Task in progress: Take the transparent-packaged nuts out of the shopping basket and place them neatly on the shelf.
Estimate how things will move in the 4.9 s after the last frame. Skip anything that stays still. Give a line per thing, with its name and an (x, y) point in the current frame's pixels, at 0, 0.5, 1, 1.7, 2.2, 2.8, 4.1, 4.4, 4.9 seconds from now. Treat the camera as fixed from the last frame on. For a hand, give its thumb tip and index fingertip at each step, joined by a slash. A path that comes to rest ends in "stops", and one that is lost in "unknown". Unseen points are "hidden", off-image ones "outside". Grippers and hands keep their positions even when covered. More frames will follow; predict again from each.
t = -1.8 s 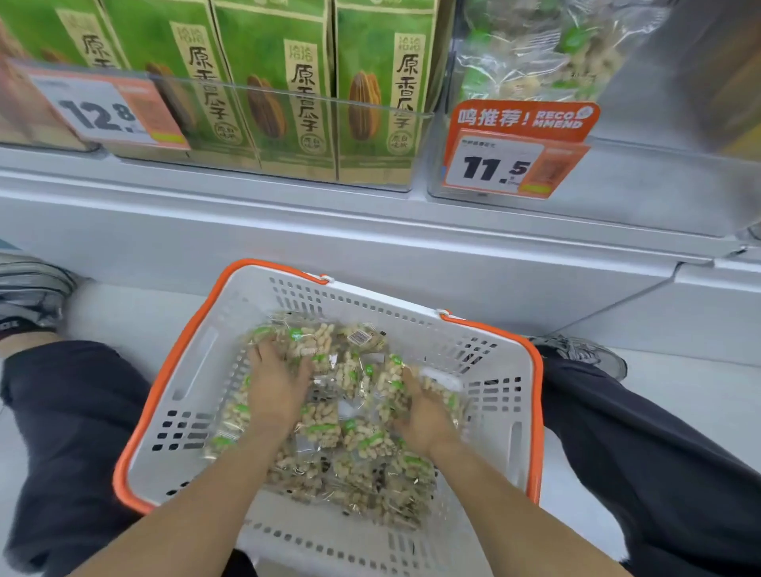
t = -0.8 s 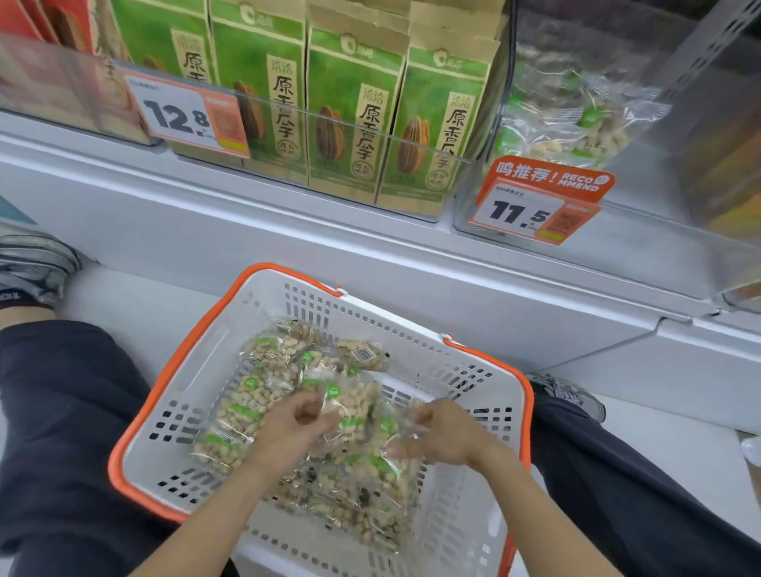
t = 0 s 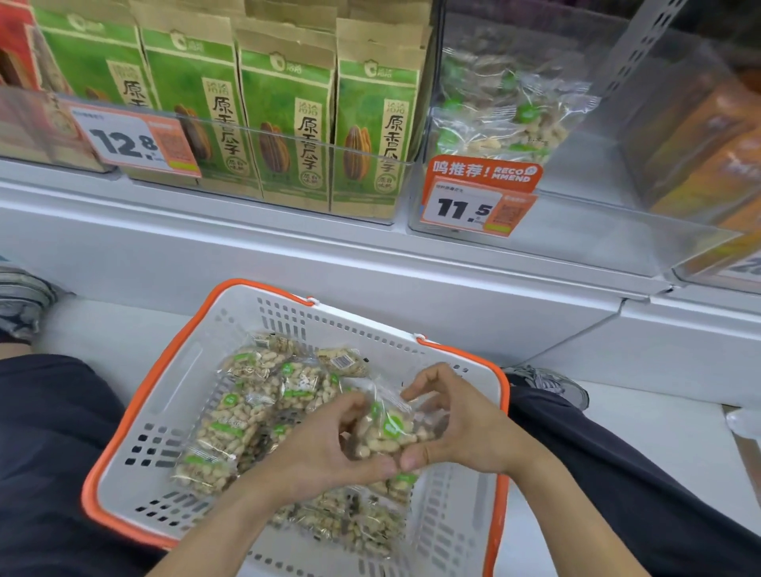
clear nut packets with green labels: (390, 428) (497, 388) (630, 104) (543, 141) (539, 152) stops
clear nut packets with green labels: hidden hidden hidden hidden hidden (376, 423) (364, 426) (352, 424) (364, 387)
left hand: (402, 466)/(380, 398) (431, 368)/(425, 337) (458, 210)/(414, 124) (451, 201)/(401, 122) (458, 194)/(411, 121) (338, 411)/(330, 397) (347, 415)/(323, 399) (325, 436)/(300, 408) (346, 404)/(332, 355)
right hand: (398, 463)/(405, 390) (491, 441)/(511, 358) (590, 172)/(663, 66) (538, 177)/(555, 128) (643, 112)/(665, 95) (409, 434)/(419, 408) (367, 468)/(398, 436) (385, 454)/(397, 419) (367, 405)/(377, 368)

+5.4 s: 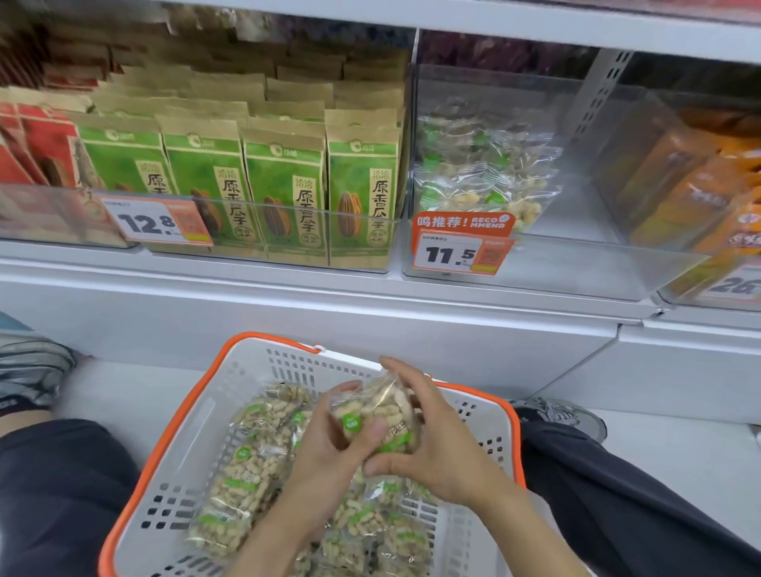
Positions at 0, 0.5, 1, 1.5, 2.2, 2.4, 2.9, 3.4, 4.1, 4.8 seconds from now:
clear nut packets with green labels: (375, 419) (369, 405) (426, 388) (521, 308) (531, 218) (529, 225) (529, 234) (535, 243) stops
left hand: (394, 424)/(371, 387) (400, 406)/(378, 390) (466, 441)/(431, 326) (548, 327)/(513, 241) (479, 244)/(480, 211) (479, 245)/(479, 211) (479, 249)/(482, 206) (390, 391)/(399, 382) (359, 460)/(351, 431) (385, 483)/(373, 473)
right hand: (361, 472)/(376, 364) (368, 443)/(387, 370) (416, 427)/(423, 345) (511, 357)/(520, 278) (540, 243)/(528, 177) (540, 216)/(539, 192) (534, 222)/(547, 186) (432, 411)/(428, 401) (418, 487)/(425, 445) (416, 504)/(427, 472)

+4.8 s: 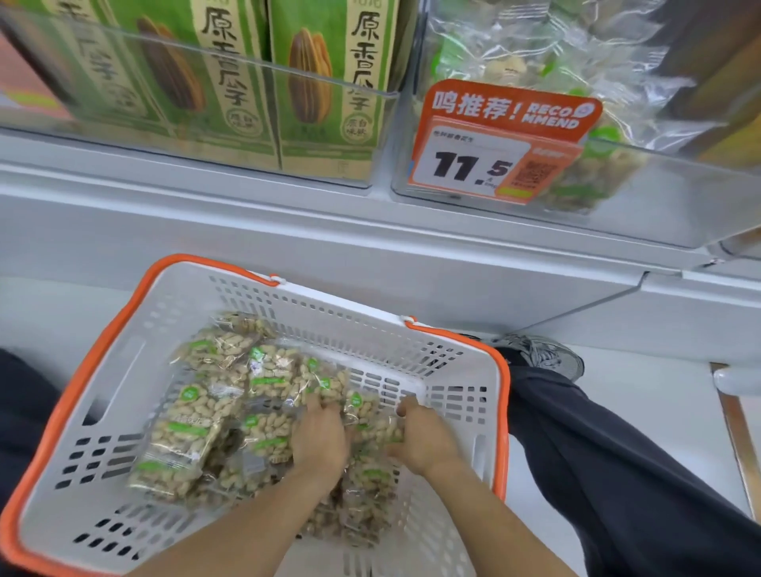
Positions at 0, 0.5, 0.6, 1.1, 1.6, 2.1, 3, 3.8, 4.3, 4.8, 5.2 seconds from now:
clear nut packets with green labels: (373, 422) (360, 423) (352, 425) (395, 466) (398, 487) (416, 445) outside (738, 1) (657, 17) outside outside
left hand: (354, 422)/(341, 411) (331, 443)/(317, 437) (329, 438)/(313, 415) (367, 466)/(359, 420) (412, 500)/(381, 448) (421, 472)/(401, 414) (699, 451)/outside (605, 38)/(579, 17) (634, 55)/(596, 23) (641, 53)/(598, 24) (654, 47)/(608, 17)
right hand: (387, 446)/(400, 414) (367, 431)/(389, 424) (364, 441)/(385, 433) (415, 508)/(412, 435) (376, 492)/(391, 431) (422, 398)/(428, 419) (665, 441)/(715, 303) (707, 39)/outside (629, 46)/(686, 25) (592, 59)/outside (606, 55)/(637, 5)

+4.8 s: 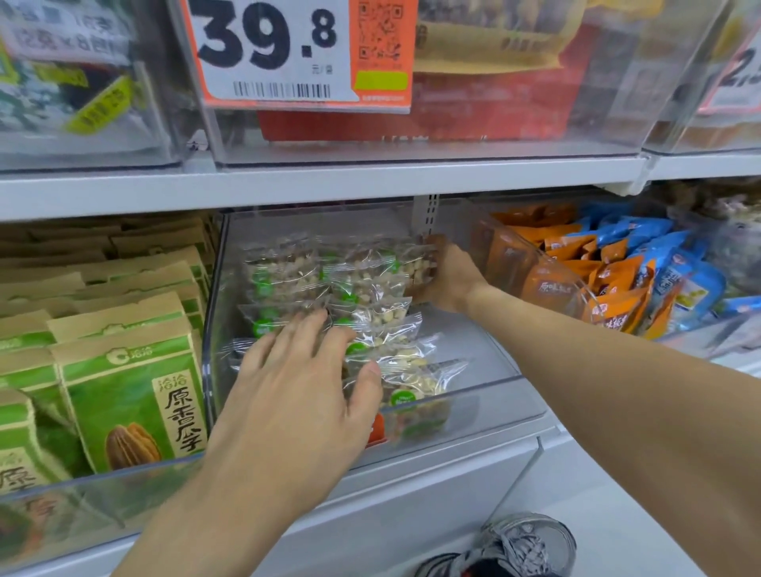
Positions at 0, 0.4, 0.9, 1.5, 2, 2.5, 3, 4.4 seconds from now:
left hand: (375, 359)/(360, 321) (378, 358)/(362, 318) (378, 360)/(357, 325) outside outside outside outside outside
right hand: (397, 299)/(413, 254) (407, 291)/(409, 260) (435, 286)/(442, 266) outside outside outside outside outside

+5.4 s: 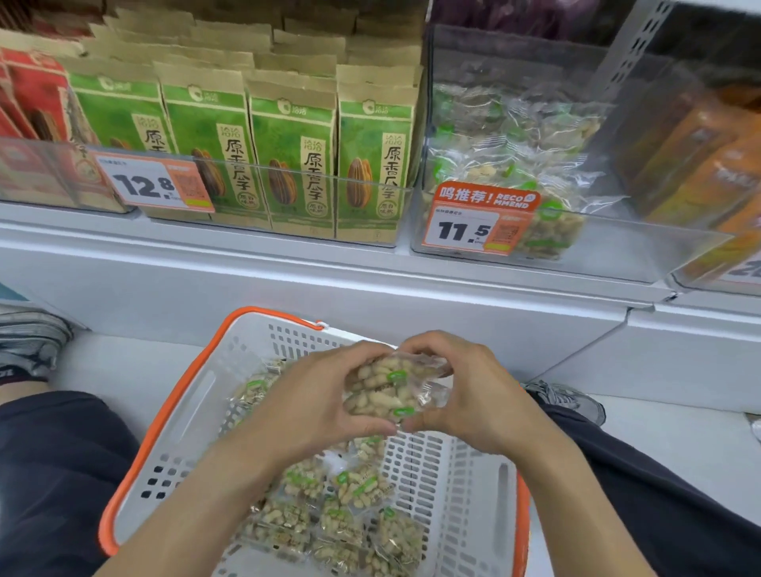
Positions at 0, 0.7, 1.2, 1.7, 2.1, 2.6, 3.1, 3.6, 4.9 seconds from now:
clear nut packets with green labels: (392, 388) (697, 125) (599, 156) (595, 151) (585, 147) (598, 146) stops
clear nut packets with green labels: hidden hidden hidden hidden hidden hidden hidden (312, 466) (319, 439)
left hand: (406, 438)/(401, 346) (516, 233)/(526, 180) (495, 229)/(515, 198) (507, 224)/(519, 201) (509, 221)/(517, 202) (507, 227)/(519, 206) (402, 318)/(415, 318) (276, 459)/(270, 440) (298, 425)/(269, 421)
right hand: (397, 427)/(396, 355) (695, 169)/(724, 87) (582, 184)/(589, 132) (582, 169)/(629, 127) (576, 171)/(613, 119) (584, 170)/(658, 116) (546, 263)/(549, 259) (353, 472)/(362, 454) (372, 450)/(379, 433)

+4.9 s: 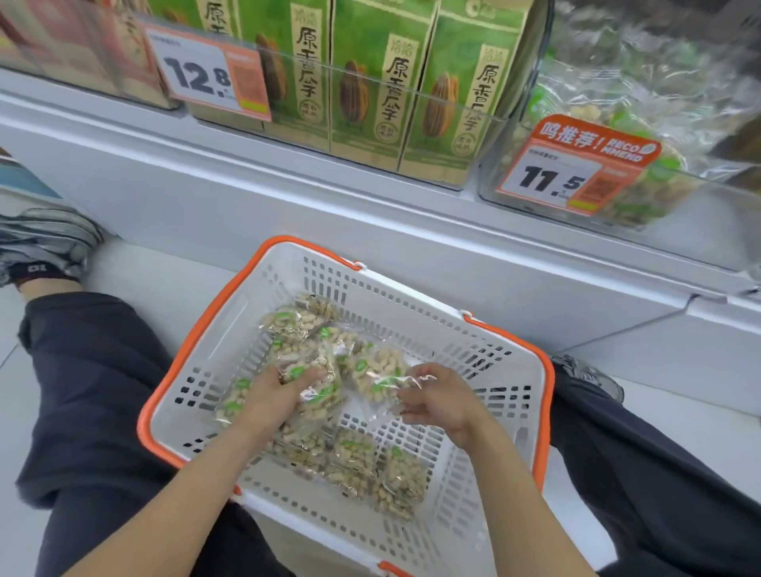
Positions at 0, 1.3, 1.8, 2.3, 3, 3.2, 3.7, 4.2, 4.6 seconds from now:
clear nut packets with green labels: (347, 378) (405, 399) (595, 352) outside (729, 129) (704, 134) (707, 131) (730, 126) (730, 126)
left hand: (330, 362)/(297, 354) (436, 442)/(417, 387) (626, 341)/(617, 304) (674, 127)/(630, 119) (661, 138)/(617, 131) (663, 137)/(619, 129) (663, 145)/(616, 132) (628, 213)/(617, 223) (351, 372)/(348, 377)
right hand: (398, 396)/(405, 382) (403, 459)/(434, 395) (554, 377)/(570, 339) outside (702, 162)/outside (684, 164)/outside (683, 157)/outside outside (430, 363)/(426, 358)

